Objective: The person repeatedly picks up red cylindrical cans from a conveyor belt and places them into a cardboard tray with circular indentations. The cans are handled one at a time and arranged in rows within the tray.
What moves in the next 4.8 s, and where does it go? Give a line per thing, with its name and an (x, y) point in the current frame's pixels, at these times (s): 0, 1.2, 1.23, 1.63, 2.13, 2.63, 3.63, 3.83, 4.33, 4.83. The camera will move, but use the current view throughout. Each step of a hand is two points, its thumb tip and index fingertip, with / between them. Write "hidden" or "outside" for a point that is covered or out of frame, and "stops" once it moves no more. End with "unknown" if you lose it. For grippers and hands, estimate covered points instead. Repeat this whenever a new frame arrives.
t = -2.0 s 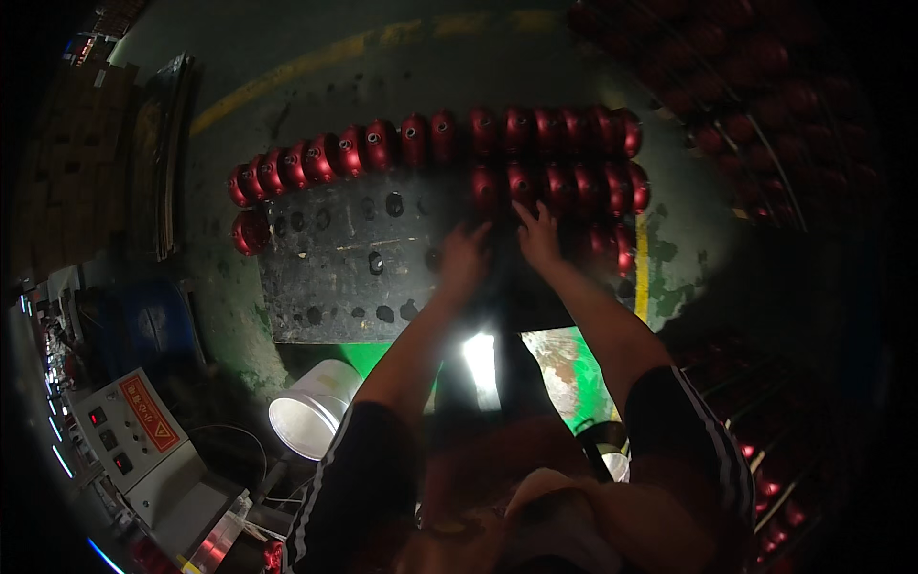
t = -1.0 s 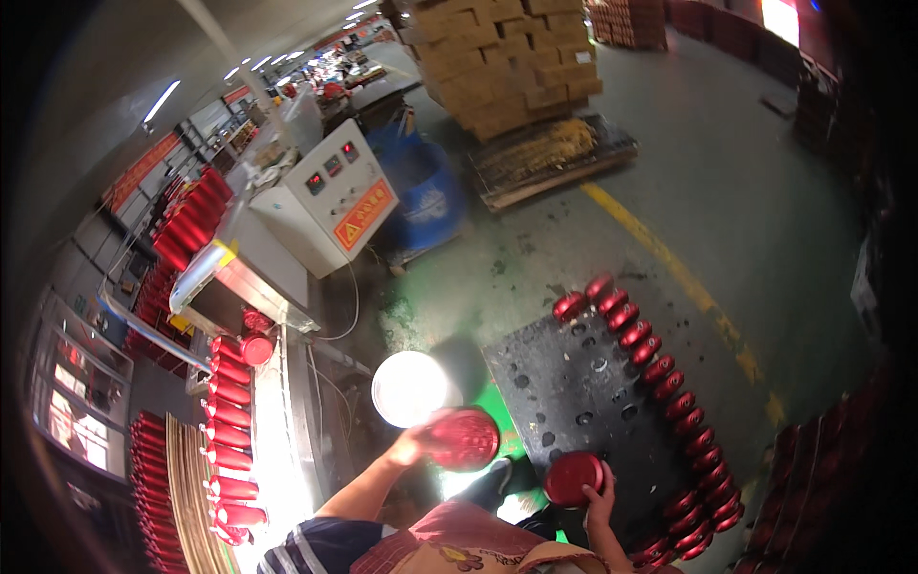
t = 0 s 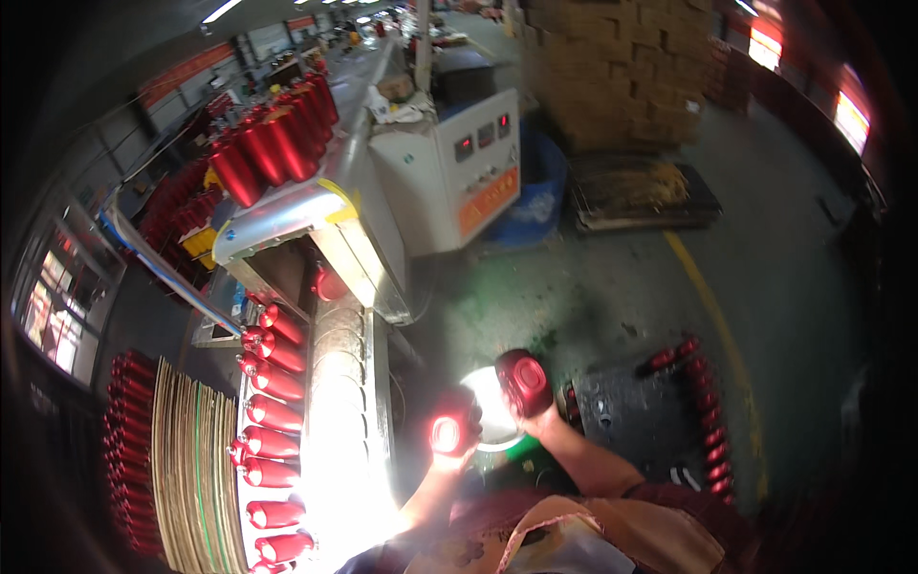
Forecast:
round flat red flask: (452, 425) (329, 397) (330, 395) (330, 376) (331, 359) stops
round flat red flask: (524, 383) (328, 363) (330, 360) (322, 337) (336, 310) stops
round flat red flask: (695, 548) (695, 548) (695, 548) (695, 548) (695, 548) (695, 548) (702, 540) (700, 534) (659, 527) (540, 458)
round flat red flask: outside outside outside outside outside outside outside outside outside (673, 462)
left hand: (449, 411)/(461, 401) (341, 415)/(339, 401) (342, 413)/(341, 400) (336, 392)/(339, 380) (509, 426)/(517, 416) (659, 513)/(665, 509) (684, 553)/(700, 547) (681, 546)/(696, 539) (640, 528)/(655, 498) (500, 453)/(524, 439)
right hand: (536, 379)/(512, 377) (342, 376)/(320, 366) (343, 374)/(321, 363) (337, 360)/(316, 345) (619, 473)/(627, 454) (660, 564)/(668, 555) outside outside outside (681, 454)/(668, 437)

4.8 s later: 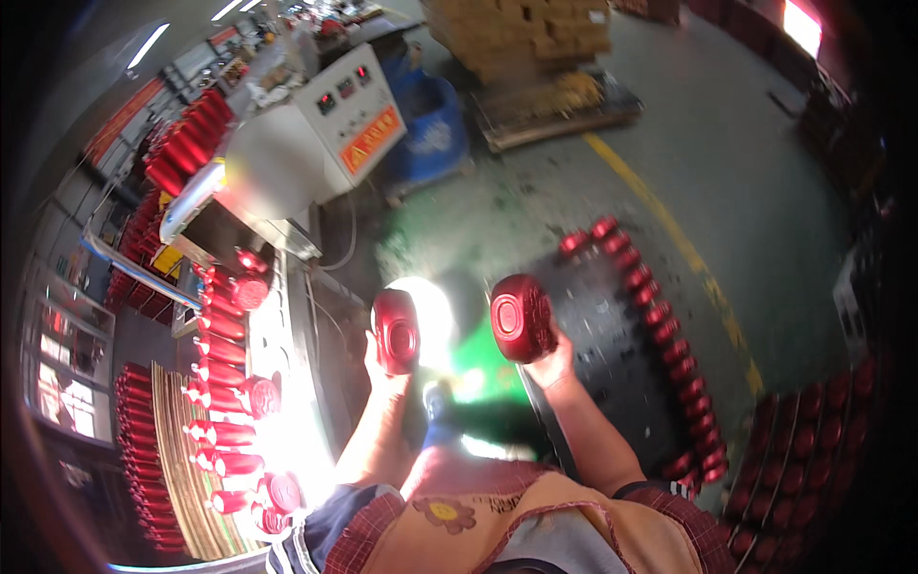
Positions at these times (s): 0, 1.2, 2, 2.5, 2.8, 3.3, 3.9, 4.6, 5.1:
round flat red flask: (394, 330) (282, 399) (151, 448) (217, 474) (229, 519) stops
round flat red flask: (522, 317) (291, 292) (236, 354) (200, 336) (200, 336) (200, 336) (200, 336) hidden hidden
tall red cylindrical bottle: hidden (321, 446) (321, 446) (321, 446) (321, 446) (296, 365) (315, 345) (294, 523) outside
tall red cylindrical bottle: hidden (187, 427) (187, 427) (187, 427) (187, 427) (187, 427) (226, 386) (258, 422) hidden
tall red cylindrical bottle: hidden (197, 453) (197, 453) (197, 453) (197, 453) (197, 453) (247, 419) (297, 506) hidden
tall red cylindrical bottle: hidden hidden (205, 478) (205, 478) (205, 478) (241, 489) hidden hidden hidden
left hand: (365, 333)/(386, 319) (278, 406)/(287, 392) (189, 465)/(174, 463) (236, 492)/(218, 482) (189, 430)/(186, 426) (251, 486)/(244, 481) (274, 422)/(261, 420) (306, 511)/(294, 512) unknown
right hand: (554, 316)/(535, 300) (324, 265)/(325, 253) (275, 339)/(256, 333) (213, 314)/(201, 305) (203, 330)/(193, 332) (235, 376)/(226, 381) (259, 375)/(251, 381) (263, 396)/(261, 404) unknown

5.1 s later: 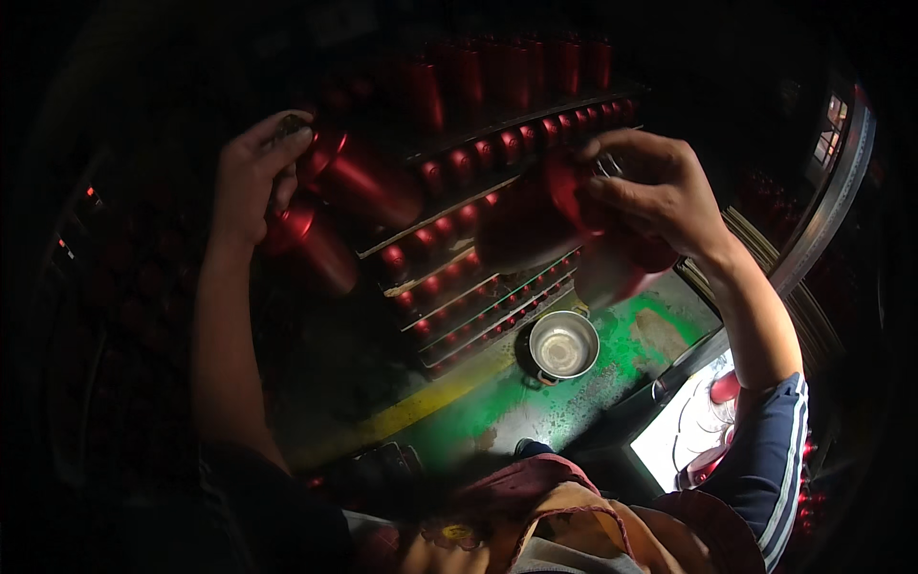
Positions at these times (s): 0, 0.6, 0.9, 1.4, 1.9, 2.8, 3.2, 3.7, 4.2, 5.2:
tall red cylindrical bottle: (622, 264) (435, 143) (468, 133) (497, 107) hidden hidden hidden hidden hidden hidden
tall red cylindrical bottle: (542, 210) (366, 108) (366, 102) (366, 102) hidden hidden hidden hidden hidden hidden
tall red cylindrical bottle: (359, 177) (334, 111) (331, 103) (367, 108) hidden hidden hidden hidden hidden hidden
tall red cylindrical bottle: (308, 247) (318, 143) (321, 129) (321, 131) hidden hidden hidden hidden hidden hidden
tall red cylindrical bottle: hidden hidden hidden hidden (749, 423) (774, 521) (770, 536) (748, 467) (621, 272) (653, 190)
tall red cylindrical bottle: hidden hidden hidden hidden (720, 492) (720, 492) (725, 511) (690, 517) (610, 289) (662, 236)
tall red cylindrical bottle: hidden hidden hidden hidden (725, 375) (725, 375) (778, 499) (679, 454) (365, 284) (525, 239)
tall red cylindrical bottle: hidden hidden hidden hidden hidden (727, 440) (718, 492) (589, 468) (370, 302) hidden
left hand: (307, 134)/(311, 124) (322, 77)/(321, 82) (323, 61)/(316, 73) (320, 64)/(315, 60) (324, 151)/(312, 131) (736, 449)/(748, 435) (738, 509)/(744, 499) (638, 472)/(651, 461) (301, 241)/(303, 246) (507, 206)/(507, 203)
right hand: (608, 198)/(591, 169) (349, 79)/(356, 80) (380, 50)/(382, 48) (436, 38)/(436, 35) (494, 105)/(497, 90) (761, 508)/(771, 500) (751, 512)/(756, 507) (710, 526)/(720, 516) (644, 283)/(645, 264) (664, 205)/(671, 204)

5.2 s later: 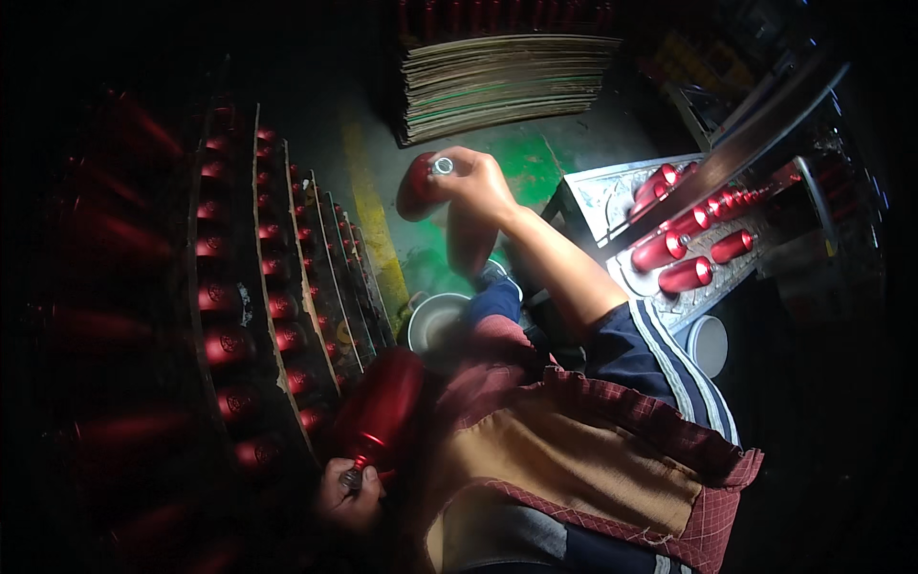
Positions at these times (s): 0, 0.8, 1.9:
tall red cylindrical bottle: (470, 237) outside (126, 100)
tall red cylindrical bottle: (425, 185) (367, 40) (92, 174)
tall red cylindrical bottle: (376, 412) (267, 203) (76, 287)
left hand: (367, 473)/(360, 469) (161, 39)/(141, 46) (45, 176)/(52, 175)
right hand: (432, 182)/(432, 166) outside (68, 145)/(74, 139)

